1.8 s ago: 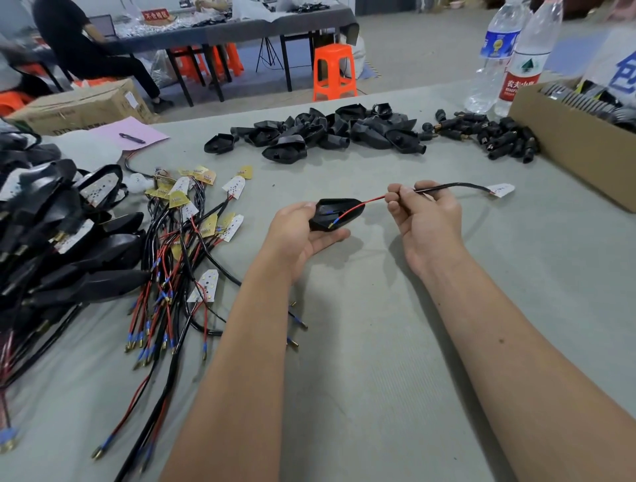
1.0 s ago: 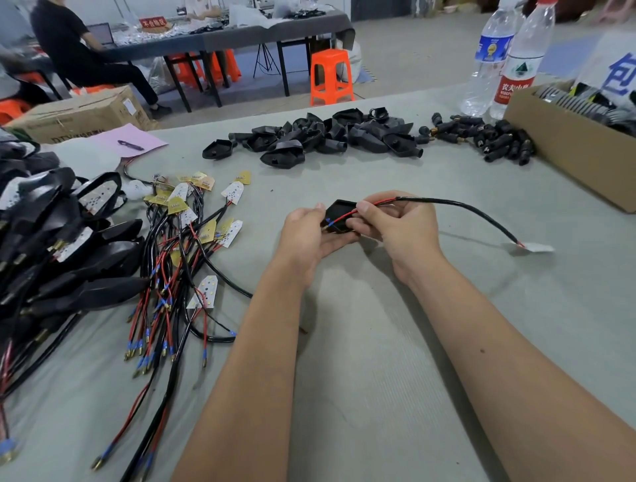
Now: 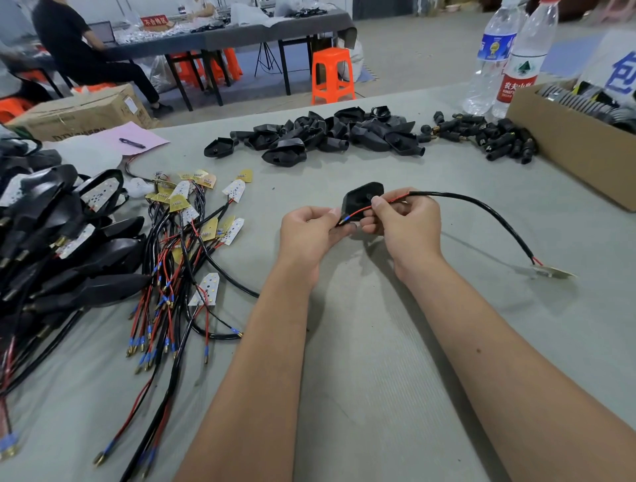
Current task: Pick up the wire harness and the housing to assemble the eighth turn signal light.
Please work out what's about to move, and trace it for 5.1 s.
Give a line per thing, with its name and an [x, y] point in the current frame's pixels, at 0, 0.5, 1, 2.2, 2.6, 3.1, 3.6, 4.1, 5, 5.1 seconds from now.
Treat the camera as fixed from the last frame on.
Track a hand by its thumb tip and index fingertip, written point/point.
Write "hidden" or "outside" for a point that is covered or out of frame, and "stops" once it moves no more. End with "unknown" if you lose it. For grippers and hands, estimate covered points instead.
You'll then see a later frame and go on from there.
black turn signal housing: [361, 198] [350, 197] [358, 195] [400, 204] [357, 222] [353, 226] [348, 209] [381, 195] [361, 227] [354, 215]
wire harness with LED board: [452, 196] [445, 196] [456, 199] [441, 186] [405, 191] [412, 179] [405, 195] [413, 179] [347, 221] [321, 226]
left hand: [335, 214]/[337, 217] [318, 213]/[324, 213] [323, 216]/[332, 213] [322, 212]/[318, 208] [313, 219]/[313, 213] [315, 226]/[322, 221] [307, 220]/[311, 212] [300, 225]/[302, 216] [334, 240]/[338, 226] [335, 233]/[336, 220]
right hand: [376, 202]/[376, 207] [363, 203]/[365, 204] [382, 200]/[385, 205] [392, 186]/[424, 190] [418, 178]/[403, 183] [360, 194]/[364, 201] [344, 214]/[342, 209] [377, 199]/[401, 180] [388, 189]/[369, 192] [378, 190]/[362, 200]

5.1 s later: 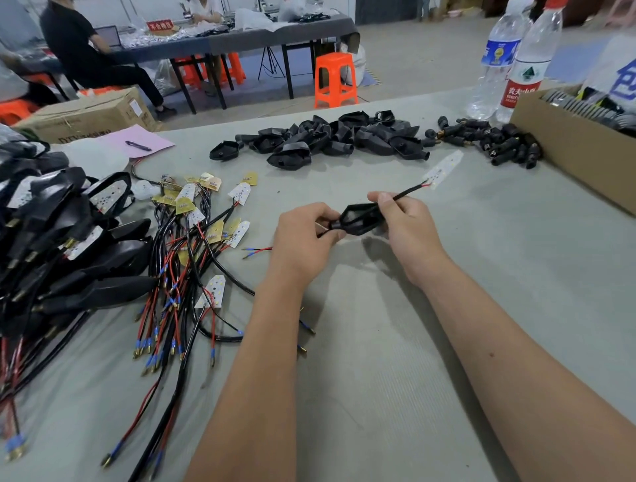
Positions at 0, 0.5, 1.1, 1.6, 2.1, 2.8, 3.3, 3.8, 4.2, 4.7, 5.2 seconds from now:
black turn signal housing: [360, 219] [350, 214] [351, 226] [348, 221] [384, 222] [366, 218] [373, 226] [366, 229] [374, 229] [389, 213] [415, 222]
wire harness with LED board: [326, 230] [311, 225] [314, 233] [320, 229] [343, 231] [335, 233] [335, 235] [334, 233] [286, 245] [345, 228] [344, 223]
left hand: [341, 236]/[342, 223] [326, 227]/[326, 215] [329, 240]/[329, 225] [327, 237]/[328, 224] [360, 231]/[353, 223] [350, 231]/[343, 227] [349, 239]/[348, 230] [350, 240]/[348, 229] [362, 242]/[358, 230] [367, 227]/[361, 214] [326, 205]/[336, 215]
right hand: [384, 194]/[368, 204] [435, 185]/[423, 213] [408, 208]/[408, 201] [386, 208]/[380, 196] [419, 184]/[414, 187] [411, 186]/[408, 192] [401, 198]/[402, 207] [392, 206]/[396, 215] [386, 211]/[392, 214] [397, 205]/[394, 211] [423, 215]/[429, 219]

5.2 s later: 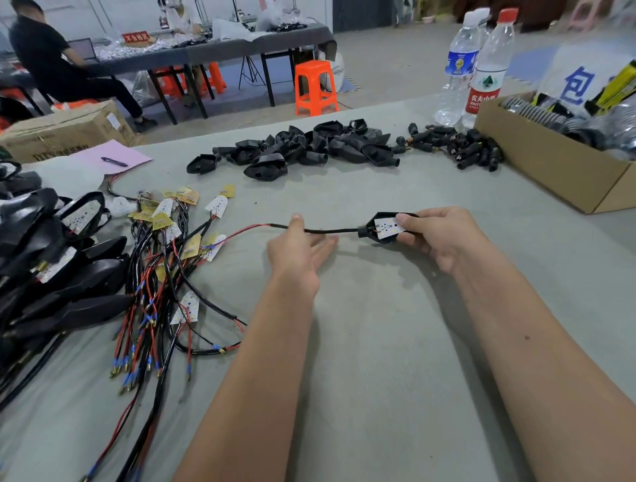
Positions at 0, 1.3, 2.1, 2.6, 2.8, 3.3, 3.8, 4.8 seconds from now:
black turn signal housing: [388, 228] [375, 320] [411, 373] [415, 373] [414, 372] [414, 370] [418, 377] [422, 384]
wire harness with LED board: [320, 232] [438, 178] [321, 323] [322, 322] [321, 322] [322, 320] [323, 322] [332, 322]
black mounting stem with threaded tip: hidden hidden [371, 197] [371, 201] [368, 203] [363, 207] [366, 205] [335, 228]
left hand: [301, 215]/[311, 224] [433, 176]/[424, 189] [336, 228]/[321, 216] [327, 214]/[336, 217] [338, 226]/[340, 221] [339, 223]/[335, 220] [342, 228]/[339, 225] [329, 215]/[314, 217]
right hand: [394, 220]/[400, 224] [470, 170]/[462, 163] [369, 198]/[379, 189] [370, 199]/[373, 191] [368, 199]/[371, 191] [359, 205]/[367, 198] [364, 200]/[372, 197] [337, 224]/[342, 226]

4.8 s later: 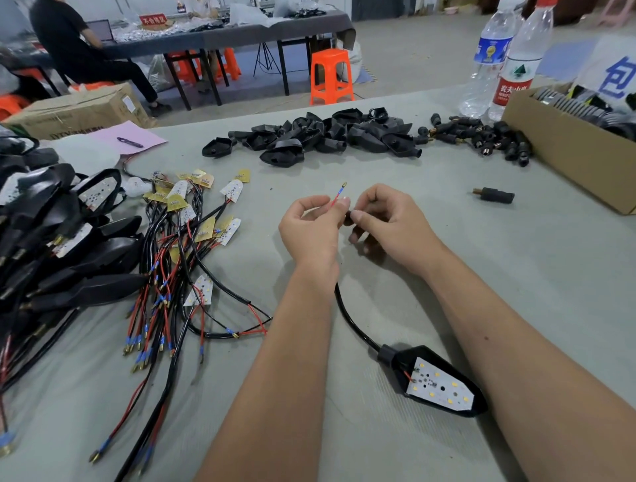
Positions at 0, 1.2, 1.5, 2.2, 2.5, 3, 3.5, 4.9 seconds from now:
black turn signal housing: [436, 381] [437, 393] [438, 391] [426, 372] [431, 380] [429, 389] [427, 388] [449, 390]
wire harness with LED board: [345, 313] [359, 297] [364, 293] [365, 287] [360, 292] [402, 281] [400, 281] [374, 293]
black mounting stem with threaded tip: [352, 217] [398, 194] [405, 190] [395, 193] [382, 204] [401, 194] stops
left hand: [347, 203]/[331, 204] [364, 202]/[332, 208] [363, 224]/[341, 214] [344, 201]/[336, 191] [360, 207]/[360, 215] [356, 216]/[360, 217] [365, 208]/[361, 219] [346, 211]/[350, 210]
right hand: [355, 213]/[359, 215] [375, 199]/[375, 196] [382, 190]/[380, 191] [374, 198]/[377, 200] [383, 180]/[369, 205] [419, 171]/[390, 188] [423, 174]/[387, 186] [421, 174]/[383, 187]

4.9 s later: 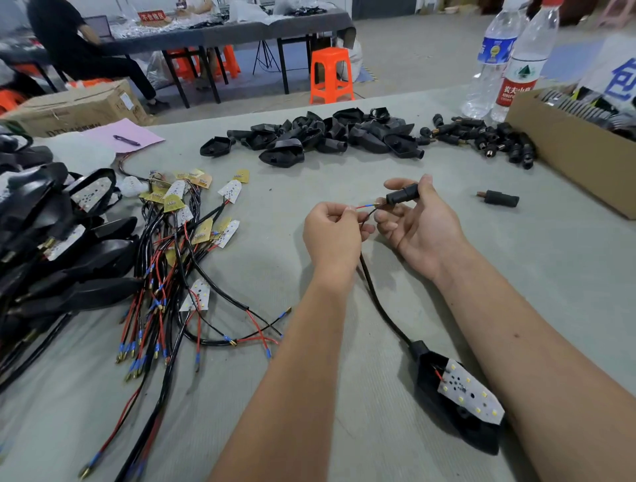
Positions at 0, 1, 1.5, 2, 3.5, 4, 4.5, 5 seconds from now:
wire harness with LED board: [376, 298] [365, 302] [365, 304] [373, 298] [356, 303] [356, 307] [360, 309] [354, 300]
black mounting stem with threaded tip: [403, 195] [408, 194] [405, 195] [408, 195] [392, 200] [393, 200] [391, 199] [398, 197]
left hand: [348, 213]/[352, 213] [381, 217]/[369, 221] [378, 216]/[367, 222] [368, 214]/[379, 208] [358, 208]/[360, 214] [368, 208]/[367, 213] [362, 207]/[364, 213] [362, 209]/[345, 210]
right hand: [425, 176]/[386, 189] [431, 178]/[392, 186] [427, 176]/[388, 188] [430, 175]/[394, 186] [404, 178]/[383, 198] [404, 178]/[383, 196] [405, 178]/[381, 196] [415, 178]/[389, 194]

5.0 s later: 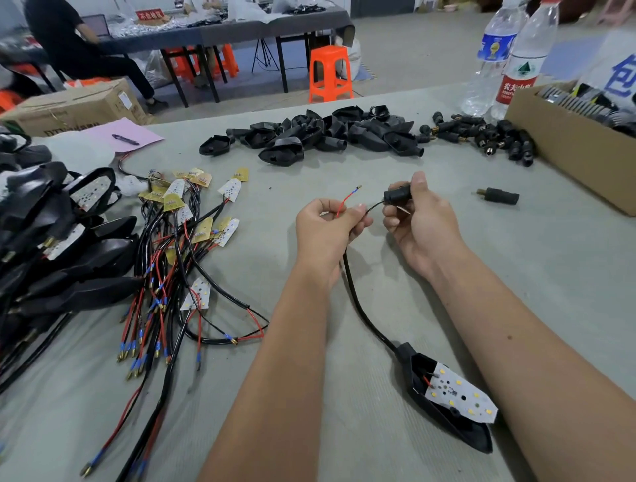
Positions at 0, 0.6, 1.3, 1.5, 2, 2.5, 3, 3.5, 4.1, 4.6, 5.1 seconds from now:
black turn signal housing: [442, 400] [434, 389] [420, 371] [420, 371] [419, 369] [417, 372] [418, 374] [418, 374] [428, 362] [430, 364] [427, 357]
wire harness with LED board: [355, 298] [364, 286] [360, 279] [364, 277] [362, 276] [394, 273] [398, 272] [394, 274] [408, 270] [396, 268] [397, 263]
black mounting stem with threaded tip: [399, 195] [403, 192] [412, 189] [387, 197] [391, 202] [400, 202] [399, 202] [399, 202] [401, 199] [394, 198] [400, 196]
left hand: [362, 207]/[345, 208] [359, 214]/[335, 206] [367, 215]/[336, 207] [370, 213]/[336, 204] [341, 201]/[335, 189] [348, 206]/[361, 213] [373, 215]/[374, 210] [368, 208]/[366, 207] [376, 209]/[378, 211] [363, 208]/[358, 206] [358, 203]/[359, 209]
right hand: [415, 175]/[389, 192] [388, 192]/[392, 189] [400, 178]/[394, 189] [377, 192]/[373, 202] [403, 184]/[382, 191] [423, 179]/[389, 184] [420, 183]/[388, 188] [419, 183]/[387, 188] [422, 183]/[392, 186] [413, 178]/[385, 183] [421, 176]/[395, 176]

